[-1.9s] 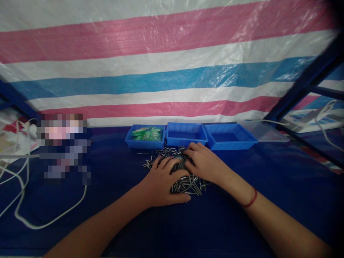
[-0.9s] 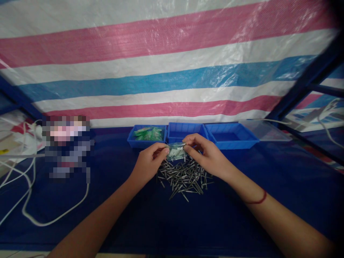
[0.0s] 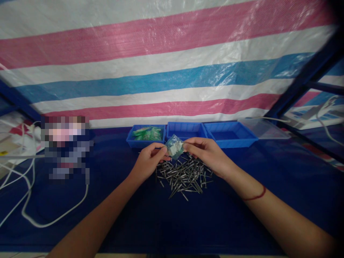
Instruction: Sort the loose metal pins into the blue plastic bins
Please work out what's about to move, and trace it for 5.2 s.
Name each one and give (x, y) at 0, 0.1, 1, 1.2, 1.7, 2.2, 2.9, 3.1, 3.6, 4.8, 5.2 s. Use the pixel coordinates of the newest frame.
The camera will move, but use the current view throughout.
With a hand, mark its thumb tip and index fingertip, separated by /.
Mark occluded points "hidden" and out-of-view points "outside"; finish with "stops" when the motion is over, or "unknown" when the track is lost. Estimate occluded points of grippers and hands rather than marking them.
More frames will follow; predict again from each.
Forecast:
small clear green plastic bag of parts: (175, 147) (176, 147) (174, 146) (168, 139) (141, 134) (140, 134) (141, 133) (140, 133) (141, 131) stops
left hand: (168, 149)/(168, 150) (169, 150)/(168, 152) (169, 153)/(166, 150) (160, 145)/(159, 141) (134, 137)/(133, 137) (135, 138)/(132, 137) (136, 136)/(133, 136) (134, 135)/(132, 139) (140, 138)/(136, 138) (178, 183)/(175, 161) (155, 161)/(157, 156)
right hand: (183, 146)/(182, 149) (183, 145)/(183, 150) (181, 149)/(182, 147) (184, 145)/(184, 142) (187, 143)/(186, 138) (185, 145)/(185, 139) (184, 147)/(184, 141) (184, 147)/(184, 141) (183, 149)/(182, 142) (185, 170)/(181, 155) (187, 137)/(182, 135)

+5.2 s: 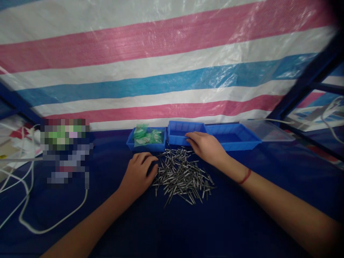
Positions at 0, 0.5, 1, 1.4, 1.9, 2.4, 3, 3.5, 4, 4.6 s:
blue plastic bin: (187, 133) (185, 130) (184, 134) (185, 137) (187, 139) stops
left hand: (155, 165)/(157, 160) (150, 160)/(152, 153) (143, 150)/(139, 135) (139, 148)/(138, 144) (138, 151)/(137, 148) (137, 151)/(137, 146) (147, 158)/(145, 140) (185, 210)/(184, 170) (187, 187)/(187, 177) (181, 177)/(181, 173)
right hand: (188, 141)/(183, 138) (187, 137)/(182, 135) (187, 141)/(181, 140) (189, 145)/(182, 145) (191, 149)/(184, 148) (207, 143)/(211, 127) (210, 146)/(210, 137) (207, 191)/(196, 171) (192, 185)/(190, 185) (187, 174)/(184, 177)

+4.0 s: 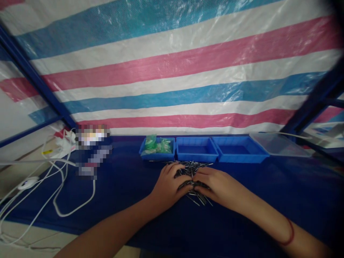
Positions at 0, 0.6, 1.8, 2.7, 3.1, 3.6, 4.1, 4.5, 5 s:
metal pin: hidden (187, 174) (182, 161) (191, 147) stops
metal pin: hidden hidden hidden hidden (184, 172) (182, 171) (184, 169) (192, 160) (199, 150)
left hand: (192, 187)/(192, 179) (187, 178)/(187, 175) (178, 163)/(179, 162) (184, 182)/(185, 179) (183, 175)/(183, 172) (179, 171)/(182, 171) (182, 172)/(184, 169) (187, 185)/(188, 181) (185, 182)/(186, 183)
right hand: (196, 186)/(194, 186) (192, 176)/(189, 178) (186, 161)/(182, 161) (193, 182)/(193, 183) (187, 174)/(187, 177) (182, 175)/(180, 178) (187, 168)/(190, 172) (197, 149)/(201, 146) (189, 169)/(187, 168)

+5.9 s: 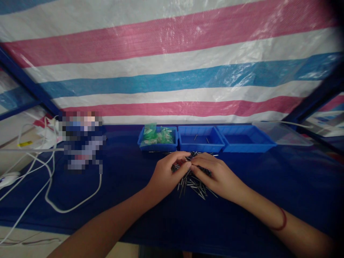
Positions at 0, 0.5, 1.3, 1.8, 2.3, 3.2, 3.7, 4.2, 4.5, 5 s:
metal pin: (190, 161) (190, 161) (193, 160) (200, 136) hidden hidden hidden hidden hidden hidden
metal pin: hidden hidden hidden hidden hidden hidden hidden (196, 165) (193, 158) (192, 158)
left hand: (188, 165)/(190, 157) (188, 162)/(189, 162) (189, 162)/(191, 168) (187, 163)/(190, 158) (197, 178)/(194, 179) (203, 191)/(198, 178) (198, 177)/(193, 174) (194, 167)/(195, 166) (191, 161)/(192, 158) (188, 160)/(189, 158)
right hand: (192, 168)/(190, 173) (192, 166)/(189, 169) (199, 163)/(202, 165) (204, 141)/(204, 136) (199, 159)/(196, 158) (197, 162)/(199, 169) (199, 174)/(202, 179) (199, 168)/(197, 171) (198, 163)/(191, 164) (196, 161)/(193, 166)

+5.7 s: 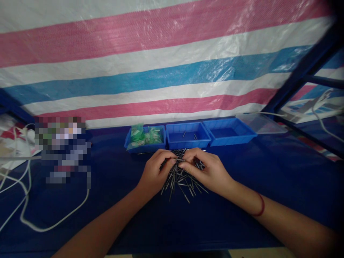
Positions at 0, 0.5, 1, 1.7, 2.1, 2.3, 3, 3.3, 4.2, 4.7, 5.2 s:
metal pin: (179, 160) (182, 149) hidden hidden hidden hidden hidden hidden hidden hidden hidden
metal pin: hidden hidden hidden (185, 175) (180, 167) (180, 166) (180, 165) (181, 151) hidden hidden hidden
left hand: (174, 160)/(177, 161) (172, 160)/(170, 144) (183, 183)/(184, 179) (182, 178)/(184, 175) (185, 174)/(184, 169) (185, 172)/(186, 167) (179, 169)/(178, 170) (177, 166)/(177, 160) (200, 196)/(205, 194) (201, 196)/(203, 196) (203, 195)/(202, 196)
right hand: (182, 165)/(187, 165) (184, 152)/(188, 154) (191, 169)/(197, 173) (190, 179)/(192, 181) (183, 170)/(179, 171) (183, 169)/(179, 169) (185, 166)/(183, 167) (188, 155)/(185, 158) (189, 150)/(186, 147) (188, 153)/(185, 151) (188, 155)/(185, 154)

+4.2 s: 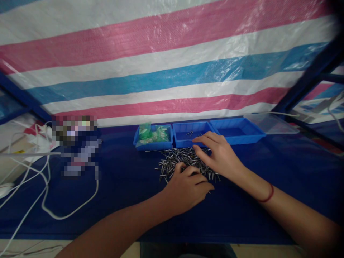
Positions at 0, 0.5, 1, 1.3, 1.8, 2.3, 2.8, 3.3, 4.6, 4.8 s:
metal pin: hidden hidden hidden hidden (188, 154) (189, 154) (190, 152) (194, 134) hidden hidden
left hand: (207, 191)/(212, 189) (208, 191)/(210, 191) (210, 191)/(209, 192) (203, 176)/(204, 176) (186, 157)/(187, 155) (187, 157)/(187, 156) (186, 156)/(188, 155) (207, 195)/(209, 185) (190, 162)/(191, 158) (189, 162)/(192, 162)
right hand: (197, 147)/(193, 144) (196, 150)/(193, 148) (195, 151)/(192, 151) (200, 150)/(193, 152) (190, 159)/(186, 163) (190, 160)/(186, 165) (194, 153)/(196, 157) (197, 136)/(197, 133) (194, 157)/(191, 160) (193, 158)/(190, 156)

